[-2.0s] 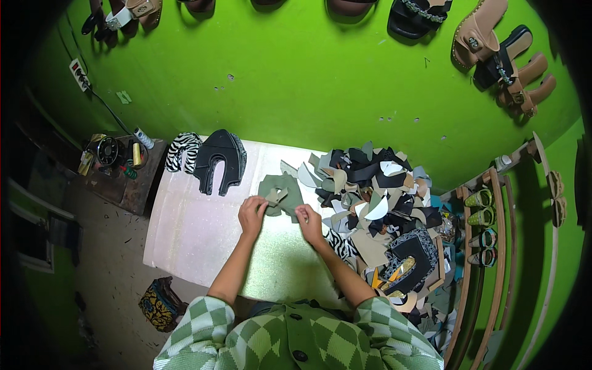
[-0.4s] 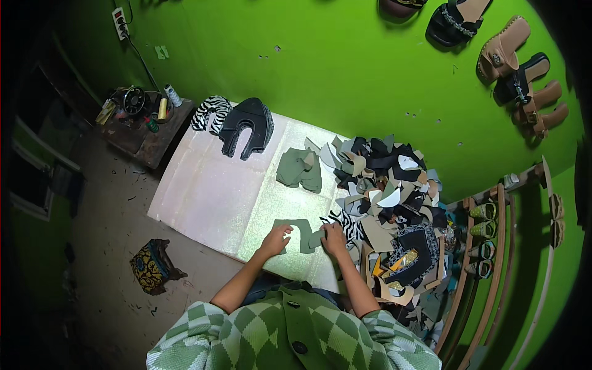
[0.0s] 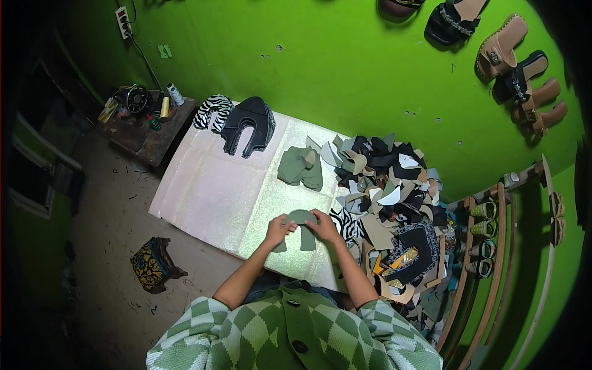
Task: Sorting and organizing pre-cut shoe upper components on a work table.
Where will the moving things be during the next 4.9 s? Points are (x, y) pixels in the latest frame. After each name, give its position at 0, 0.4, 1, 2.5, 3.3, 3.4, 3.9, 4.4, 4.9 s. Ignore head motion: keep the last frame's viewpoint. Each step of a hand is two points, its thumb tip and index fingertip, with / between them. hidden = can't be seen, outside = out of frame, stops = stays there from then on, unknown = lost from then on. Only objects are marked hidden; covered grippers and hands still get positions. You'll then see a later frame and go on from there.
olive green U-shaped shoe upper piece: (298, 227) (292, 223) (292, 222) (292, 221) (292, 221) (292, 221) (289, 221) (287, 221) (242, 186)
olive green half-moon toe cap: (301, 216) (292, 213) (292, 212) (291, 211) (291, 211) (291, 211) (289, 212) (286, 213) (245, 180)
left hand: (293, 222)/(293, 222) (281, 217)/(278, 216) (280, 218)/(275, 216) (280, 225)/(280, 215) (284, 231)/(284, 219) (285, 230)/(283, 219) (277, 220)/(271, 216) (274, 221)/(269, 221) (234, 187)/(232, 186)
right hand: (306, 221)/(308, 216) (304, 217)/(305, 216) (305, 218)/(310, 216) (302, 225)/(296, 216) (312, 227)/(307, 219) (310, 226)/(307, 221) (303, 217)/(309, 217) (301, 219)/(304, 220) (259, 188)/(262, 187)

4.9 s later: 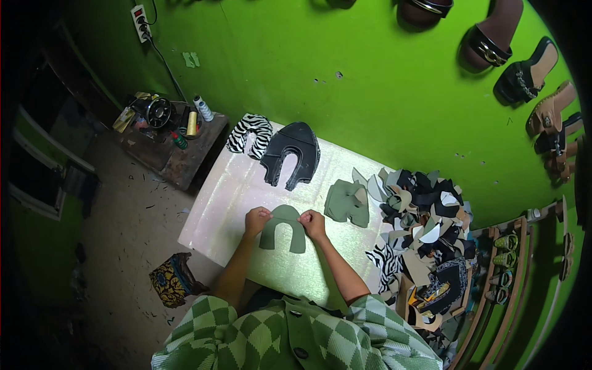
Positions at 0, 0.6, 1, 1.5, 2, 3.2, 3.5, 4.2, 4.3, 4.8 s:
olive green U-shaped shoe upper piece: (284, 221) (276, 211) (282, 212) stops
olive green half-moon toe cap: (285, 211) (278, 202) stops
olive green U-shaped shoe upper piece: (346, 195) (346, 195) (343, 194) (347, 197) (339, 236) (337, 244) stops
left hand: (271, 216)/(268, 215) (267, 218)/(272, 212) (285, 212)/(289, 204) (343, 210)/(349, 199) (329, 233)/(329, 230) (317, 243)/(320, 233) (337, 230)/(336, 220) (345, 222)/(344, 212) (342, 221)/(341, 211) (332, 226)/(331, 215)
right hand: (298, 219)/(302, 218) (288, 221)/(286, 212) (345, 206)/(349, 192) (357, 211)/(358, 208) (359, 246)/(359, 240) (391, 196)/(391, 194) (385, 194)/(385, 189) (428, 183)/(431, 185) (438, 181)/(441, 181) (397, 198)/(397, 189)

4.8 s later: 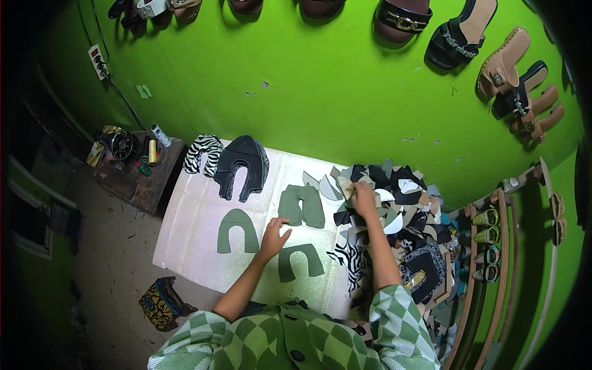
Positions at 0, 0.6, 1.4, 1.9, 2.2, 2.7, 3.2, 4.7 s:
olive green half-moon toe cap: hidden hidden (320, 216) (305, 243) (300, 236) (293, 239) stops
pale grey half-moon piece: (327, 188) (326, 183) (315, 201) stops
left hand: (290, 231)/(287, 222) (281, 238)/(278, 228) (316, 223)/(313, 220) (298, 244)/(302, 240) (293, 239)/(292, 234) (284, 246)/(281, 243) (282, 248)/(278, 248) (292, 266)/(286, 251)
right hand: (355, 196)/(353, 187) (331, 198)/(337, 197) (327, 217)/(327, 220) (319, 238)/(325, 224) (308, 238)/(310, 234) (303, 241)/(306, 239) (305, 241)/(310, 241) (310, 260)/(305, 247)

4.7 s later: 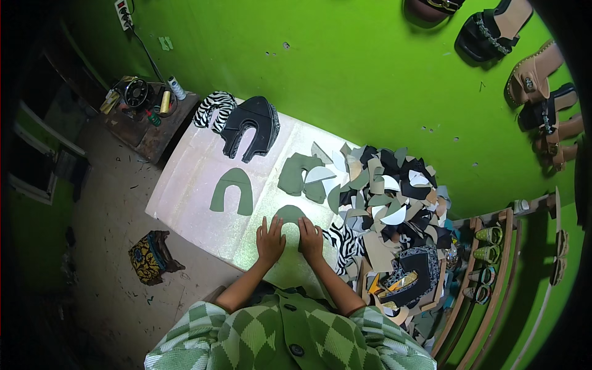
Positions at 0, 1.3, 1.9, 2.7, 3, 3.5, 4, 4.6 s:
olive green U-shaped shoe upper piece: (290, 220) (291, 219) (291, 220) (237, 190) (240, 186) (239, 185) (241, 185) (236, 183)
olive green half-moon toe cap: (290, 211) (290, 209) (291, 211) (239, 179) (242, 177) (240, 176) (241, 175) (237, 173)
left hand: (284, 236)/(281, 219) (279, 217)/(273, 213) (279, 218)/(275, 218) (230, 186)/(227, 185) (232, 183)/(228, 181) (230, 185)/(222, 182) (226, 202)/(219, 194) (231, 195)/(233, 182)
right hand: (304, 234)/(301, 219) (310, 217)/(314, 212) (304, 218)/(309, 218) (252, 192)/(256, 192) (254, 187)/(259, 188) (253, 189)/(261, 189) (256, 204)/(265, 200) (253, 199)/(249, 184)

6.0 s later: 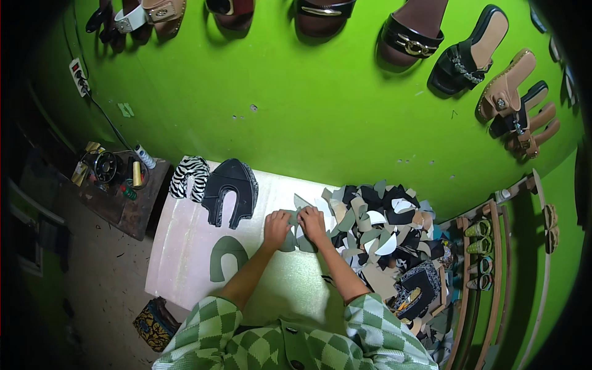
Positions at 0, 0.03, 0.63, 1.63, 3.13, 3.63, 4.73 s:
olive green U-shaped shoe upper piece: (292, 217) (293, 217) (293, 249) (297, 271) stops
olive green half-moon toe cap: (328, 241) (328, 241) (328, 241) (326, 239) (298, 262) stops
left hand: (290, 226)/(290, 216) (291, 225)/(290, 216) (280, 250)/(279, 246) (283, 279)/(272, 271) (289, 264)/(285, 262) (288, 262)/(285, 261) (284, 267)/(282, 266)
right hand: (301, 219)/(303, 214) (301, 218)/(302, 214) (308, 249)/(309, 245) (326, 244)/(331, 233) (306, 265)/(309, 262) (311, 265)/(313, 263) (310, 269)/(315, 269)

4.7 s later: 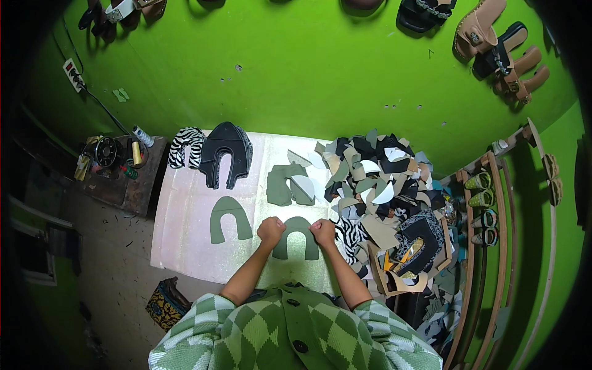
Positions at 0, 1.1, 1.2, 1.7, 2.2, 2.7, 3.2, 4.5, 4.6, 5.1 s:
olive green U-shaped shoe upper piece: (296, 229) (296, 230) (296, 230) (296, 230) (296, 230) (296, 229) (282, 226) (231, 213) stops
olive green half-moon toe cap: (297, 222) (297, 222) (297, 222) (297, 222) (297, 222) (296, 221) (281, 218) (231, 205) stops
left hand: (283, 226)/(280, 227) (288, 243)/(287, 227) (287, 242)/(286, 226) (284, 237)/(282, 225) (281, 231)/(282, 226) (281, 228)/(276, 226) (268, 222)/(264, 223) (218, 225)/(211, 222) stops
right hand: (309, 227)/(314, 228) (309, 241)/(304, 228) (310, 241)/(305, 228) (318, 233)/(315, 223) (319, 237)/(315, 227) (314, 229)/(318, 227) (296, 222)/(299, 222) (248, 221)/(256, 215) (249, 224)/(256, 217) (266, 215)/(272, 209)

